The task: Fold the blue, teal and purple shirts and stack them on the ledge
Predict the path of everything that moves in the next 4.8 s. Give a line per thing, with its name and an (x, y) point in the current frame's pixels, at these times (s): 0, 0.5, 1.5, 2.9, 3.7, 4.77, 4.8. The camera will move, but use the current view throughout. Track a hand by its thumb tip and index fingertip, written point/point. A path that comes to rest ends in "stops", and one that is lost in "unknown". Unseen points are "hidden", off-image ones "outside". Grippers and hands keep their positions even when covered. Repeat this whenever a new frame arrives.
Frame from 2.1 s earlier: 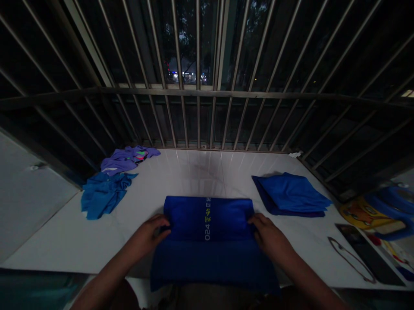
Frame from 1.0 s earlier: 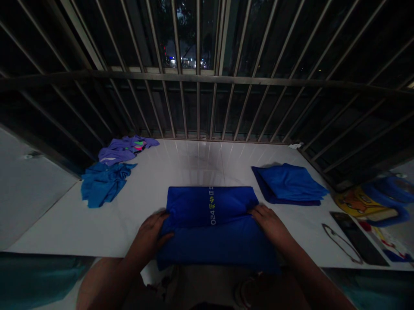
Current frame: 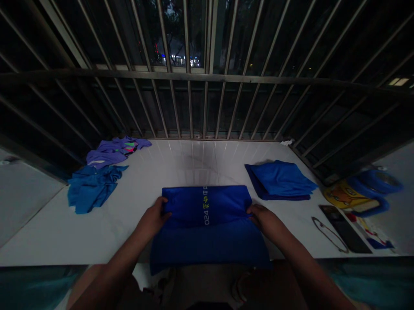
royal blue printed shirt: (208, 225) (206, 226) (207, 221) (207, 210) (206, 218) (208, 226) (208, 224)
left hand: (169, 213)/(167, 202) (161, 220)/(159, 216) (173, 188)/(168, 186) (174, 199)/(173, 196) (160, 225)/(166, 218) (163, 210)/(162, 208) (165, 207)/(164, 205)
right hand: (252, 219)/(246, 215) (247, 214)/(250, 209) (240, 190)/(236, 189) (239, 199)/(236, 195) (247, 225)/(243, 219) (256, 219)/(257, 222) (254, 215)/(256, 218)

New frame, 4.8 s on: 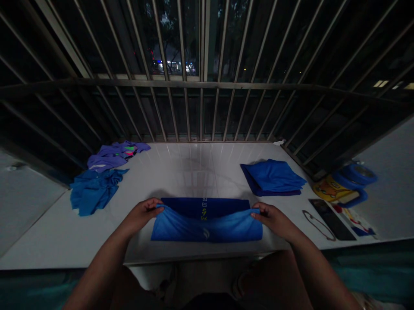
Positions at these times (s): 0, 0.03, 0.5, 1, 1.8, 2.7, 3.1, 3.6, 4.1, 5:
royal blue printed shirt: (206, 220) (206, 219) (205, 216) (205, 240) (201, 199) (202, 209) (203, 209) (203, 210) (203, 205) (204, 209)
left hand: (164, 208)/(163, 206) (166, 205)/(164, 204) (168, 202)/(167, 196) (152, 269)/(153, 269) (176, 199)/(176, 185) (169, 196)/(167, 200) (168, 208)/(164, 212) (170, 210)/(166, 212) (174, 167)/(167, 168) (162, 208)/(163, 207)
right hand: (250, 212)/(251, 216) (248, 209)/(250, 212) (246, 202)/(252, 207) (263, 265)/(256, 264) (240, 198)/(239, 198) (235, 189)/(237, 193) (244, 204)/(241, 203) (237, 197)/(239, 198) (230, 164)/(235, 168) (242, 199)/(241, 197)

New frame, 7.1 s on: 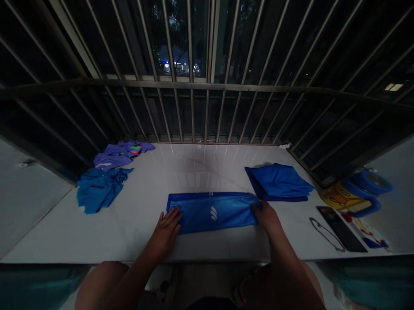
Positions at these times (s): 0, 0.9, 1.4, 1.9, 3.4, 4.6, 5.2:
royal blue printed shirt: (212, 213) (193, 214) (191, 213) (202, 216) (278, 182) stops
teal T-shirt: (101, 188) (101, 188) (101, 188) (101, 188) (101, 188) (167, 217) (154, 253)
left hand: (177, 225)/(183, 215) (175, 202)/(172, 202) (169, 208)/(175, 201) (213, 279)/(225, 256) (178, 222)/(180, 215) (189, 256)/(198, 236) (130, 257)/(136, 249)
right hand: (253, 203)/(256, 203) (162, 236)/(160, 229) (168, 239)/(167, 230) (242, 226)/(231, 216) (290, 151)/(292, 157) (236, 231)/(233, 217) (224, 234)/(221, 237)

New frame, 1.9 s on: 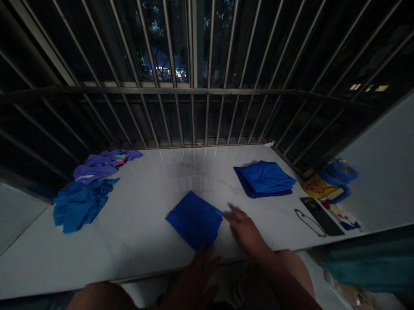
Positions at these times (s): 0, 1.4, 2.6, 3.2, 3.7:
royal blue printed shirt: (195, 220) (265, 178) stops
teal T-shirt: (82, 202) (82, 202) (157, 225) (143, 265) (143, 287)
left hand: (209, 283)/(219, 258) (170, 229)/(172, 222) (183, 263)/(191, 241) (116, 273)/(123, 263) (83, 285)/(103, 280)
right hand: (234, 225)/(223, 217) (273, 149)/(276, 154) (228, 231)/(225, 217) (215, 235)/(213, 239) (169, 273)/(163, 270)

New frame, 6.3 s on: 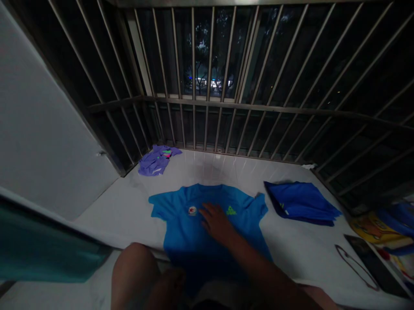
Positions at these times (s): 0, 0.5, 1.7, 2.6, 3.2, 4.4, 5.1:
teal T-shirt: (210, 232) (213, 239) (209, 225) (214, 225) (214, 226) (213, 228) (215, 224)
left hand: (185, 275)/(190, 274) (193, 225)/(190, 212) (164, 195)/(160, 196) (174, 214)/(177, 210) (173, 213)/(176, 211) (173, 213)/(177, 215) (172, 211)/(174, 215)
right hand: (203, 223)/(197, 210) (235, 220)/(237, 207) (217, 206)/(221, 195) (219, 206)/(220, 197) (206, 214)/(207, 213) (200, 178)/(203, 177) (218, 223)/(218, 223)

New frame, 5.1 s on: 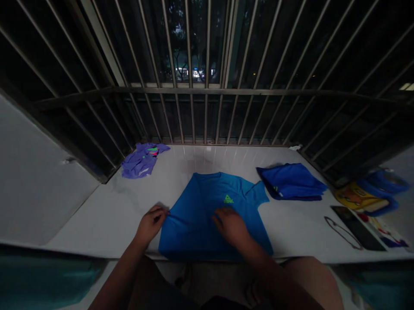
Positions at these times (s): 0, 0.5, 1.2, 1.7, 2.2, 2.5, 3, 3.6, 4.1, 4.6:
teal T-shirt: (213, 217) (217, 220) (216, 222) (214, 219) (212, 218) (214, 226) (214, 229) (213, 228) (219, 218) (217, 224)
left hand: (167, 213)/(169, 216) (215, 174)/(217, 181) (225, 182)/(221, 172) (193, 168)/(193, 169) (194, 176)/(194, 176) (188, 213)/(191, 211) (199, 217)/(201, 204) (186, 203)/(183, 202) (186, 175)/(185, 174) (180, 235)/(185, 225)
right hand: (216, 217)/(216, 215) (258, 190)/(262, 192) (251, 224)/(244, 219) (244, 199)/(242, 200) (221, 172)/(220, 173) (237, 213)/(232, 211) (227, 214)/(223, 202) (238, 203)/(236, 197) (245, 175)/(244, 172) (251, 234)/(246, 224)

